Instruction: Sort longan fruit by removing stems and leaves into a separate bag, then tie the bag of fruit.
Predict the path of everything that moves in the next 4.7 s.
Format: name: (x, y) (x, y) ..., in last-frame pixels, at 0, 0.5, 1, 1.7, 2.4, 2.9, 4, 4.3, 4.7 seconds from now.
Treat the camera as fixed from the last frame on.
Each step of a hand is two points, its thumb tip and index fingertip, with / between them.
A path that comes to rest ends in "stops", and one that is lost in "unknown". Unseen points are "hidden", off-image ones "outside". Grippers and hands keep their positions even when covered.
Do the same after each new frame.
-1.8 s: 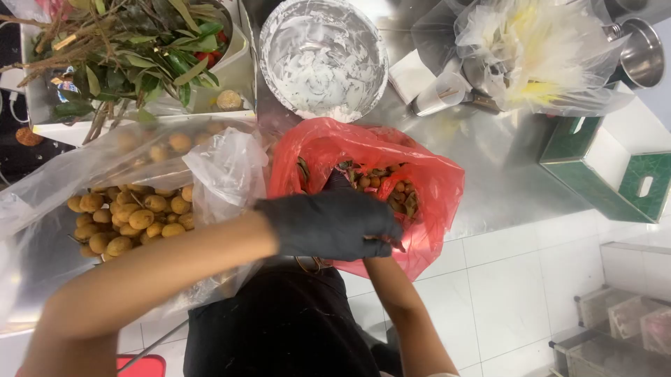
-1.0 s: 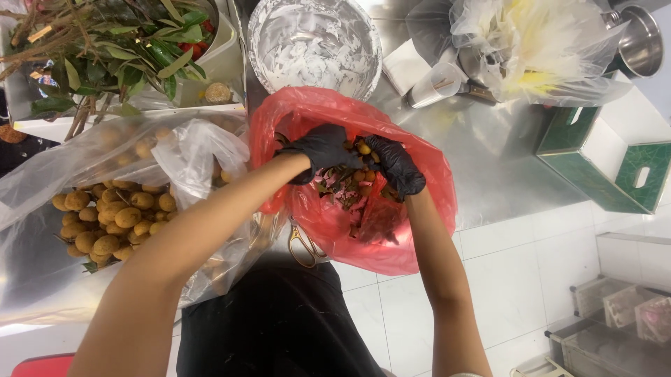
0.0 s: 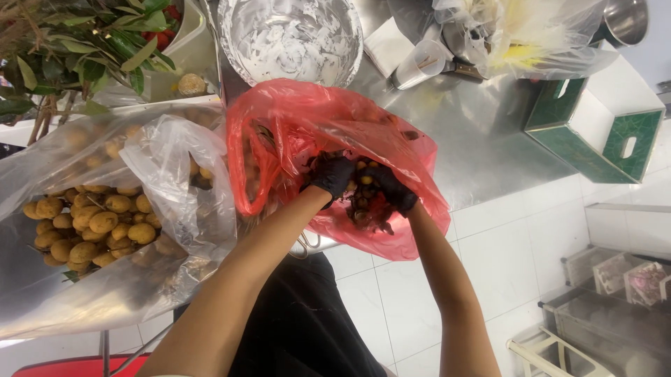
red plastic bag: (338, 168) (347, 179) (349, 191) (349, 191) (349, 191) (349, 191) (349, 191) (349, 191) (339, 184)
clear plastic bag of longans: (105, 218) (105, 218) (105, 218) (105, 218) (118, 258) (98, 280) (110, 260) (101, 256) (95, 259)
handful of longans: hidden (403, 175) (387, 171) (364, 165) (361, 204) (360, 226) hidden hidden hidden
left hand: (353, 179)/(358, 163) (351, 181)/(358, 170) (365, 196)/(365, 190) (344, 246)/(337, 247) (165, 282)/(134, 249) (210, 330)/(197, 296) (190, 318)/(188, 307) (191, 319)/(176, 307) (195, 317)/(181, 312)
right hand: (365, 171)/(360, 162) (401, 162)/(392, 157) (367, 161)/(366, 157) (360, 170)/(361, 161) (357, 191)/(348, 192) (355, 211)/(333, 208) (349, 186)/(350, 172) (352, 153)/(353, 140) (328, 136)/(330, 122)

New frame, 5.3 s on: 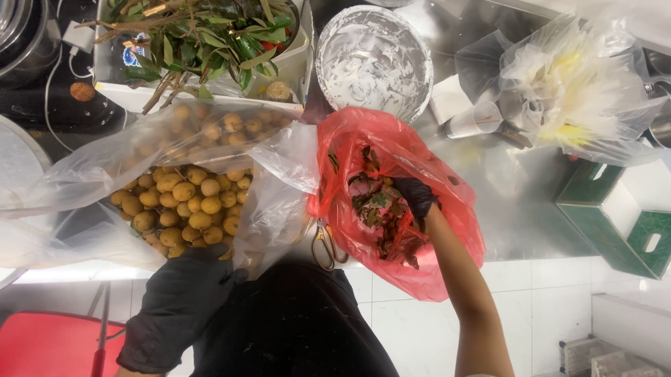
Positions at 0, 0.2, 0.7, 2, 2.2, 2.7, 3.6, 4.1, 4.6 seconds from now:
clear plastic bag of longans: (182, 197) (185, 195) (187, 192) (188, 198) (193, 201) (198, 200) (187, 197) stops
handful of longans: hidden hidden (375, 182) (358, 173) (363, 179) (225, 241) hidden hidden hidden
left hand: (242, 273)/(230, 265) (245, 271)/(232, 265) (248, 271)/(237, 263) (247, 279)/(243, 264) (249, 279)/(247, 245) (280, 285)/(284, 261) (253, 280)/(254, 260) (244, 275)/(248, 254) (281, 321)/(289, 283)
right hand: (380, 170)/(385, 154) (377, 163)/(379, 150) (366, 188)/(375, 175) (354, 178)/(357, 168) (358, 189)/(358, 178) (266, 311)/(233, 249) (377, 169)/(382, 161) (392, 172)/(393, 166) (421, 187)/(398, 178)

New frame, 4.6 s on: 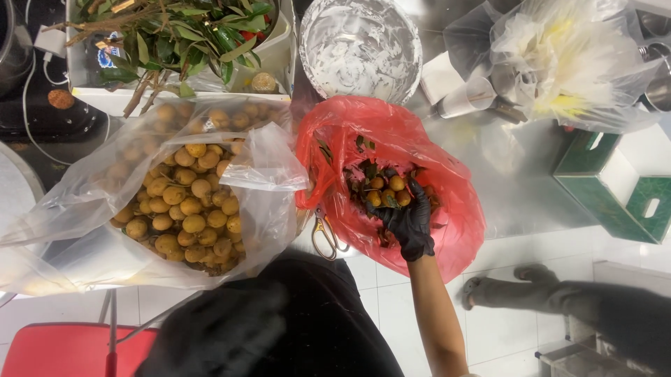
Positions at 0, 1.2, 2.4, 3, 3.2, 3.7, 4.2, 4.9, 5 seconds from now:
handful of longans: (388, 192) (371, 231) (208, 272) hidden hidden hidden hidden hidden hidden
handful of longans: hidden hidden hidden hidden hidden (384, 183) (412, 185) (337, 290) (239, 305)
left hand: (271, 335)/(276, 296) (383, 295)/(375, 248) (235, 281)/(195, 259) (243, 283)/(209, 249) (235, 260)/(208, 233) (218, 250)/(189, 215) (242, 267)/(242, 256) (267, 269)/(267, 261) (271, 283)/(269, 262)
right hand: (412, 181)/(389, 173) (415, 206)/(370, 202) (226, 271)/(216, 245) (337, 245)/(330, 231) (390, 189)/(391, 176) (379, 187)/(379, 176) (416, 169)/(408, 172) (339, 301)/(313, 278) (239, 328)/(205, 285)

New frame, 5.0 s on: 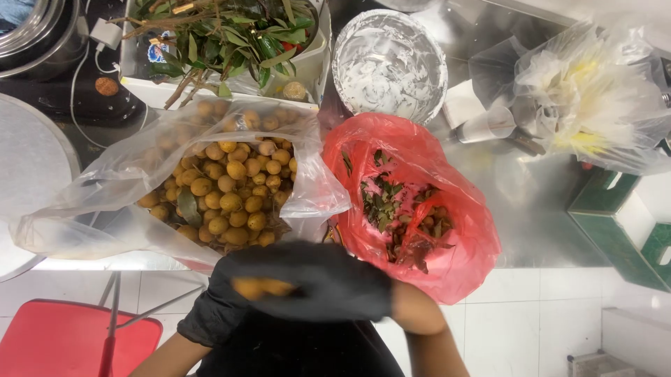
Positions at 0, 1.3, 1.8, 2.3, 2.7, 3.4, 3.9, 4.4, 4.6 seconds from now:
handful of longans: hidden hidden hidden hidden (395, 193) (380, 254) (225, 198) hidden hidden
left hand: (286, 276)/(285, 255) (272, 257)/(275, 248) (273, 261)/(273, 256) (272, 261)/(273, 255) (275, 263)/(276, 252) (276, 264)/(275, 260) (277, 267)/(282, 255) (272, 265)/(271, 261) (270, 266)/(269, 263)
right hand: (260, 309)/(233, 263) (397, 197)/(411, 184) (430, 189)/(427, 181) (437, 194)/(432, 184) (392, 194)/(396, 183) (383, 255)/(366, 236) (293, 267)/(265, 219) (414, 212)/(409, 204) (396, 223)/(399, 207)

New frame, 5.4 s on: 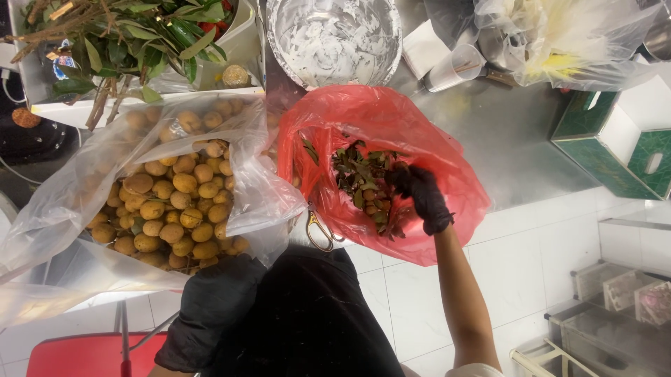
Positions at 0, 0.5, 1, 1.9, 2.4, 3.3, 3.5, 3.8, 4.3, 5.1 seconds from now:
red plastic bag: (382, 173) (382, 173) (382, 173) (382, 173) (382, 173) (382, 173) (382, 173) (382, 173) (367, 181) (372, 180)
clear plastic bag of longans: (163, 197) (167, 197) (164, 196) (162, 196) (174, 196) (169, 196) (163, 194) (155, 197) stops
handful of longans: hidden hidden (389, 189) (369, 176) (354, 177) (239, 305) (177, 220) hidden hidden hidden
left hand: (252, 275)/(248, 274) (255, 276)/(255, 273) (255, 276)/(254, 274) (254, 274)/(250, 275) (260, 268)/(258, 264) (262, 269)/(259, 261) (255, 275)/(251, 245) (251, 274)/(252, 270) stops
right hand: (399, 174)/(390, 170) (386, 184)/(381, 179) (388, 181)/(382, 183) (362, 180)/(365, 169) (347, 183)/(354, 174) (243, 319)/(232, 278) (191, 303)/(174, 246) (376, 208)/(369, 199) (386, 218)/(384, 207) (369, 214)/(367, 203)

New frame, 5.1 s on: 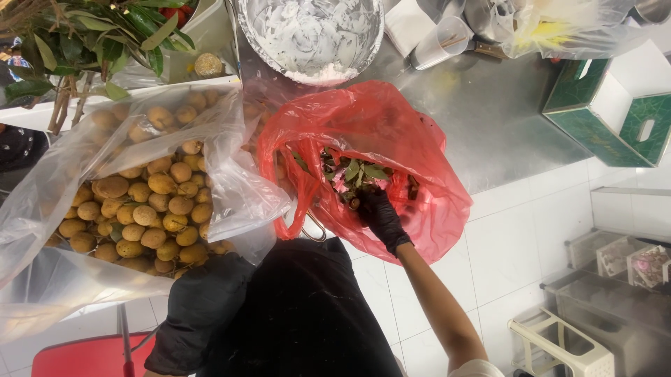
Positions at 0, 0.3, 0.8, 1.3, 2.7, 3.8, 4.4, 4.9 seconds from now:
red plastic bag: (363, 170) (363, 170) (363, 170) (363, 170) (367, 166) (350, 157) (351, 151) (346, 150)
left hand: (243, 273)/(239, 271) (241, 268)/(232, 258) (245, 275)/(243, 270) (241, 272)/(236, 270) (247, 278)/(243, 269) (386, 206)/(380, 191) (390, 246)/(385, 239) (390, 190)/(391, 186)
right hand: (363, 205)/(360, 193) (379, 199)/(376, 188) (359, 201)/(361, 190) (389, 203)/(381, 200) (401, 218)/(399, 213) (400, 208)/(397, 206) (400, 174)/(399, 173) (395, 181)/(399, 173)

